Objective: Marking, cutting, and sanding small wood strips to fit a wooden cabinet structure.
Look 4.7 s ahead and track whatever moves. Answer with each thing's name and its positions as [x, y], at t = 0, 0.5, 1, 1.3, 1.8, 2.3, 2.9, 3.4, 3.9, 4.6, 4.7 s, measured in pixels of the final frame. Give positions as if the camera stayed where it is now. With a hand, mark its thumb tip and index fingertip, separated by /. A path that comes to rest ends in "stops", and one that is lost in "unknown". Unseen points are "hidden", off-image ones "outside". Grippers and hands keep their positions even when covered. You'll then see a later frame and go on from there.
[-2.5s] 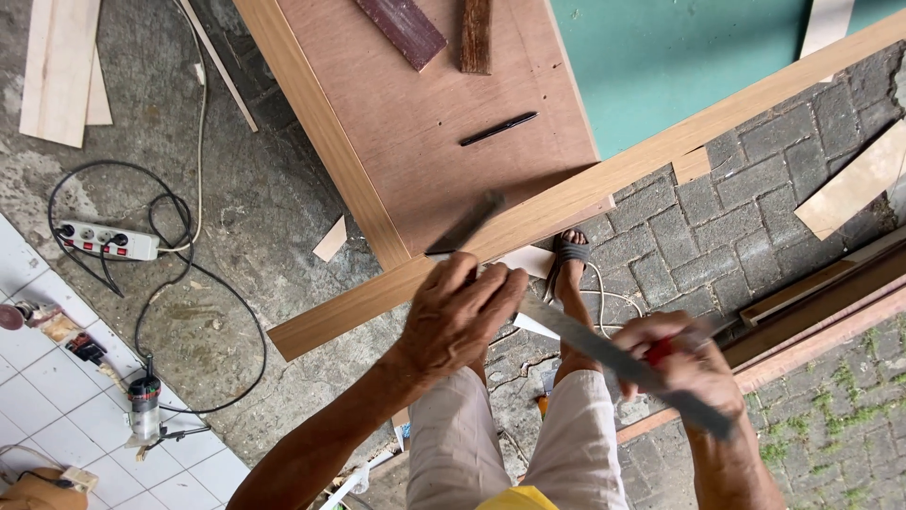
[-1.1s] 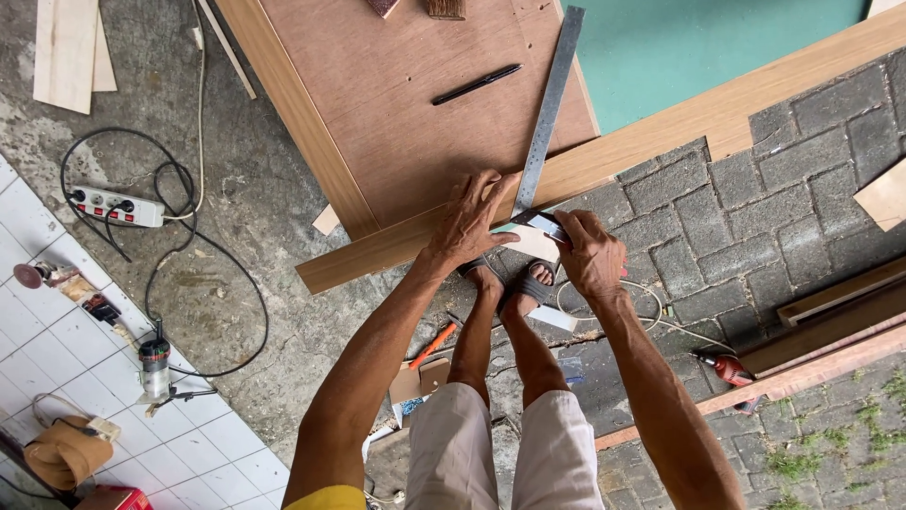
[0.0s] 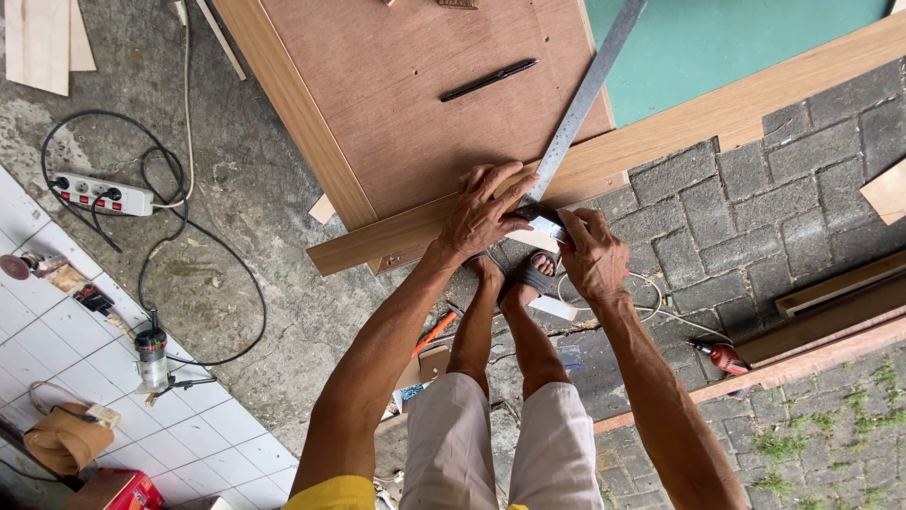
red utility knife: hidden hidden hidden [621, 266] [621, 269] [608, 272] [591, 275] [552, 209] [544, 199] stops
right hand: [562, 236]/[560, 217] [555, 241]/[554, 217] [556, 240]/[552, 217] [557, 238]/[551, 217] [554, 239]/[551, 215] [552, 238]/[553, 214] [580, 264]/[599, 252] [531, 244]/[560, 203] [519, 236]/[547, 199] stops

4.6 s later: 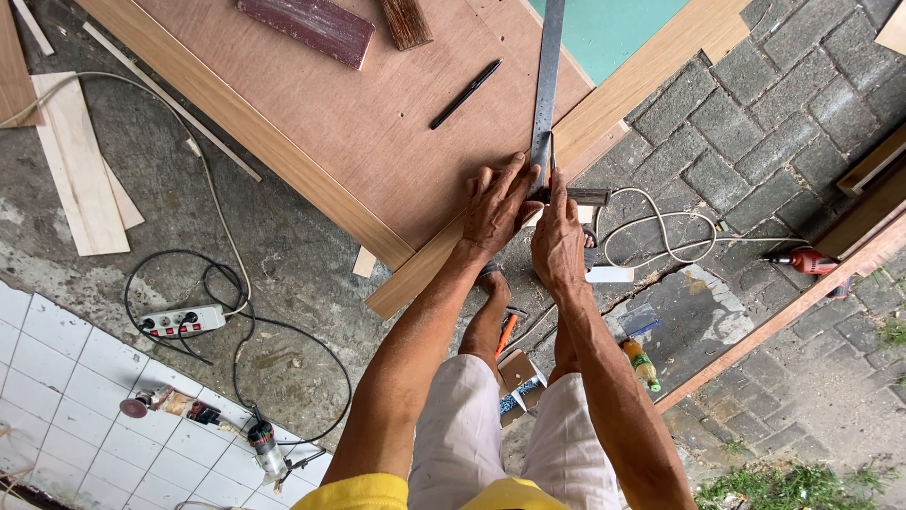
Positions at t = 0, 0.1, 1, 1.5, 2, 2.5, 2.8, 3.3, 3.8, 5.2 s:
red utility knife: [552, 170] [552, 171] [549, 205] [555, 208] [579, 183] [672, 147] [617, 101] [567, 117] [560, 119] [554, 118]
left hand: [544, 204]/[538, 169] [544, 204]/[537, 169] [543, 202]/[538, 167] [543, 202]/[538, 169] [543, 202]/[537, 169] [541, 210]/[534, 168] [548, 200]/[539, 162] [552, 187]/[538, 157] stops
right hand: [547, 213]/[555, 167] [546, 212]/[555, 168] [549, 243]/[549, 204] [564, 226]/[554, 215] [587, 197]/[588, 210] [668, 164]/[688, 157] [632, 110]/[638, 79] [578, 117]/[572, 91] [569, 121]/[566, 91] [563, 118]/[558, 93]

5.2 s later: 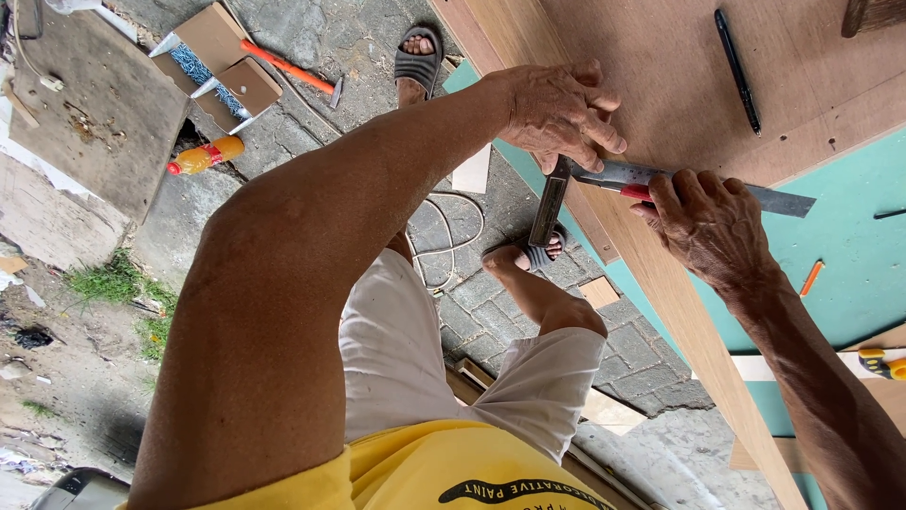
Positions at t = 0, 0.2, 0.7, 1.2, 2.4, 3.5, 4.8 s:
metal try square: [651, 177] [649, 177] [649, 176] [655, 178] [658, 177] [650, 182] [676, 191]
red utility knife: [637, 191] [634, 194] [632, 195] [651, 200] [633, 199] [681, 216] [689, 312]
left hand: [544, 176]/[596, 167] [543, 176]/[593, 167] [537, 179]/[590, 165] [537, 184]/[587, 164] [538, 177]/[593, 162] [533, 180]/[585, 164] [568, 188]/[590, 165]
right hand: [634, 202]/[669, 200] [630, 202]/[669, 203] [631, 203]/[669, 210] [648, 202]/[692, 219] [628, 205]/[671, 215] [684, 209]/[726, 238] [648, 305]/[689, 314]

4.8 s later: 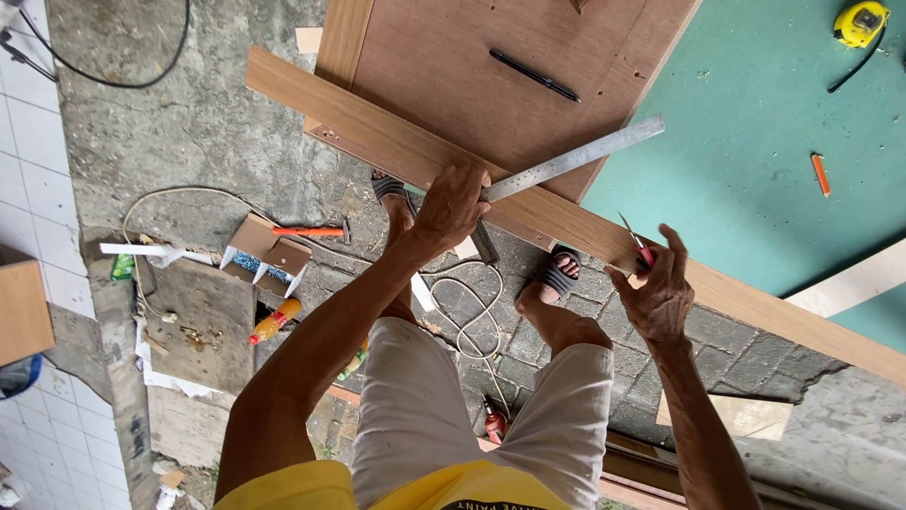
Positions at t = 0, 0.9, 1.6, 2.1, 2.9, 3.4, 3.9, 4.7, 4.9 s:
metal try square: [552, 169] outside outside stops
red utility knife: [644, 254] [516, 353] [474, 251] [491, 204] [495, 205] [495, 206] [466, 215] [443, 220] [448, 219]
left hand: [487, 208]/[486, 184] [422, 4]/outside [452, 185]/[479, 174] [454, 168]/[487, 179] [444, 174]/[487, 178] stops
right hand: [608, 266]/[645, 256] [506, 337]/[496, 344] [457, 249]/[458, 254] [474, 196]/[474, 213] [475, 194]/[474, 210] [475, 197]/[476, 214] [448, 205]/[448, 222] [429, 211]/[434, 227] [426, 210]/[434, 228]

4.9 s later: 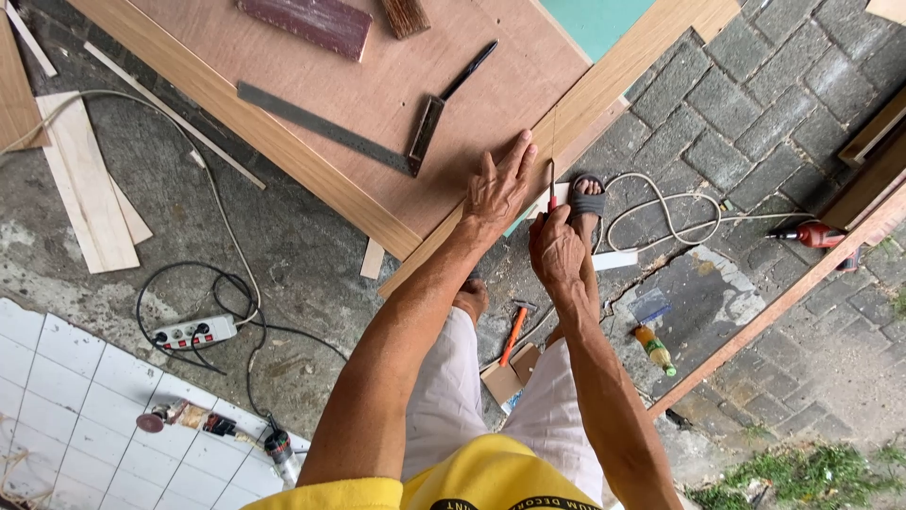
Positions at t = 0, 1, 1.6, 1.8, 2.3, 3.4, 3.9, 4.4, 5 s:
red utility knife: [552, 203] [557, 157] [557, 155] [557, 156] [558, 151] [558, 213] [686, 142] [666, 81] outside
long wood veneer strip: [599, 89] [599, 89] [599, 89] [599, 89] [599, 89] [599, 89] [617, 71] outside outside
left hand: [507, 188]/[530, 152] [509, 193]/[529, 153] [505, 187]/[529, 151] [506, 187]/[529, 151] [505, 187]/[529, 153] [519, 197]/[531, 150] [537, 195]/[526, 146] [555, 158]/[539, 165] [569, 103]/[560, 121]
right hand: [537, 219]/[556, 219] [539, 173]/[560, 177] [542, 168]/[558, 175] [543, 168]/[560, 174] [545, 170]/[557, 178] [549, 226]/[558, 235] [652, 131]/[647, 136] [625, 87]/[643, 95] outside

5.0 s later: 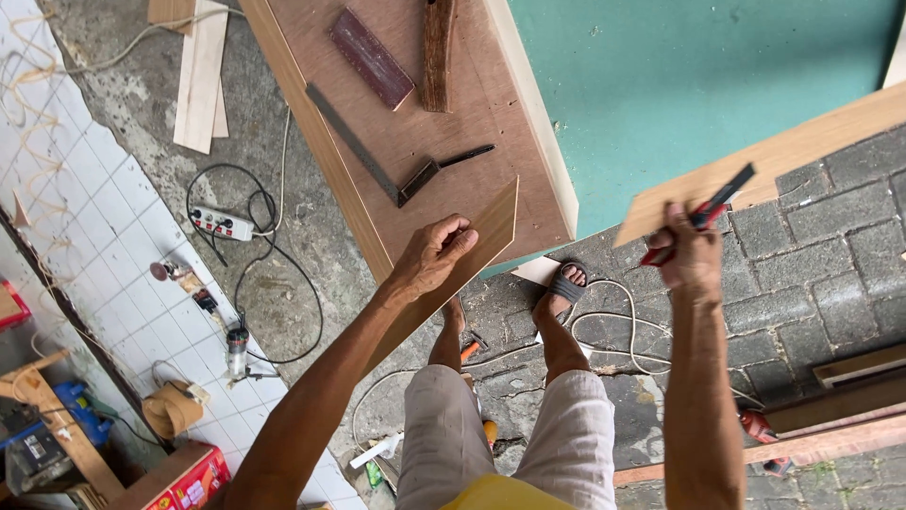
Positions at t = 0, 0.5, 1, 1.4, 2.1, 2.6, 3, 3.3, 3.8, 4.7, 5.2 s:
red utility knife: [702, 215] [733, 188] [490, 203] [397, 121] [357, 38] [332, 47] [332, 47] [332, 47] [332, 47] hidden hidden
long wood veneer strip: [772, 156] [715, 138] stops
short mitred wood strip: [446, 276] [426, 280] [331, 321] [248, 260] [199, 210] [228, 235] [336, 222] [439, 211] [489, 265] [475, 272] [476, 273]
maroon sanding block: [371, 60] [371, 60] [371, 60] [371, 60] [371, 60] [349, 84] [456, 313] [576, 288] [574, 181] [543, 198] [516, 161]
left hand: [474, 234]/[471, 240] [432, 254]/[446, 236] [318, 260]/[360, 252] [263, 241]/[259, 210] [212, 218]/[203, 182] [246, 237]/[244, 198] [350, 239]/[351, 191] [450, 226]/[447, 182] [549, 215]/[536, 183] [530, 206]/[529, 182] [532, 210]/[532, 180]
right hand: [670, 203]/[678, 210] [721, 189]/[729, 194] [483, 211]/[493, 206] [388, 132]/[403, 126] [357, 79]/[378, 46] [355, 122]/[358, 93] [474, 319]/[493, 292] [592, 290]/[606, 265] [577, 168]/[582, 148] [551, 199]/[558, 160] [523, 183]/[536, 161]

